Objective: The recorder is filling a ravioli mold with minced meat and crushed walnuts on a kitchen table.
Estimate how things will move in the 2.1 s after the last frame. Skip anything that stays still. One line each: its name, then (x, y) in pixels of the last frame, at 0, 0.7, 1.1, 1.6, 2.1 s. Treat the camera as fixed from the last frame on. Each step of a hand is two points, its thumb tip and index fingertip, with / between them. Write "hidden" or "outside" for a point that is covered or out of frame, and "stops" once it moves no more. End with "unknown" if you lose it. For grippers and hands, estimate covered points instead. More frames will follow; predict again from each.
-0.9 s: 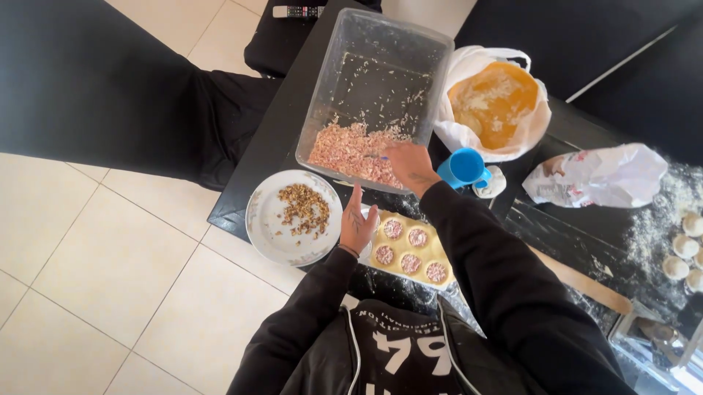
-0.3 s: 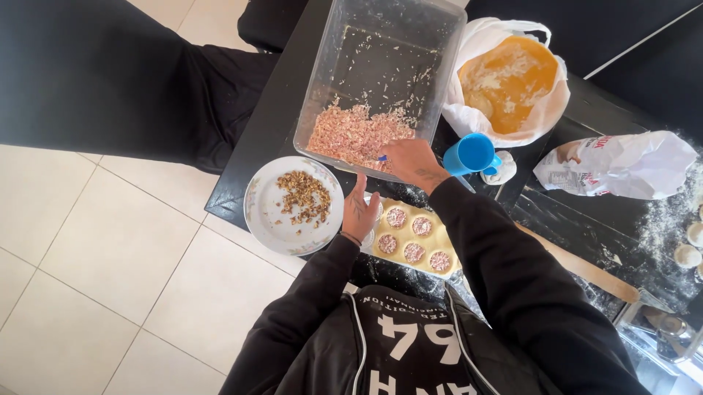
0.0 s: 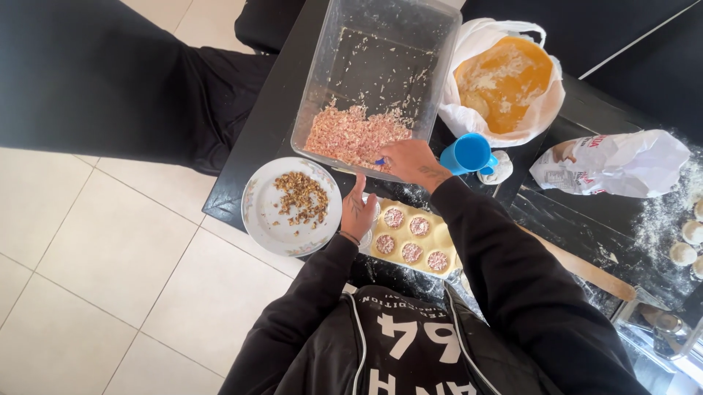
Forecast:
blue-handled spoon: (379, 162) (382, 151) (393, 144) (398, 150) (401, 148)
left hand: (374, 196)/(362, 170) (361, 198)/(352, 174) (350, 149)/(342, 133) (403, 128)/(391, 100) (396, 118)/(398, 98)
right hand: (389, 163)/(382, 157) (393, 146)/(386, 144) (405, 146)/(401, 139) (407, 155)/(405, 147) (411, 153)/(407, 145)

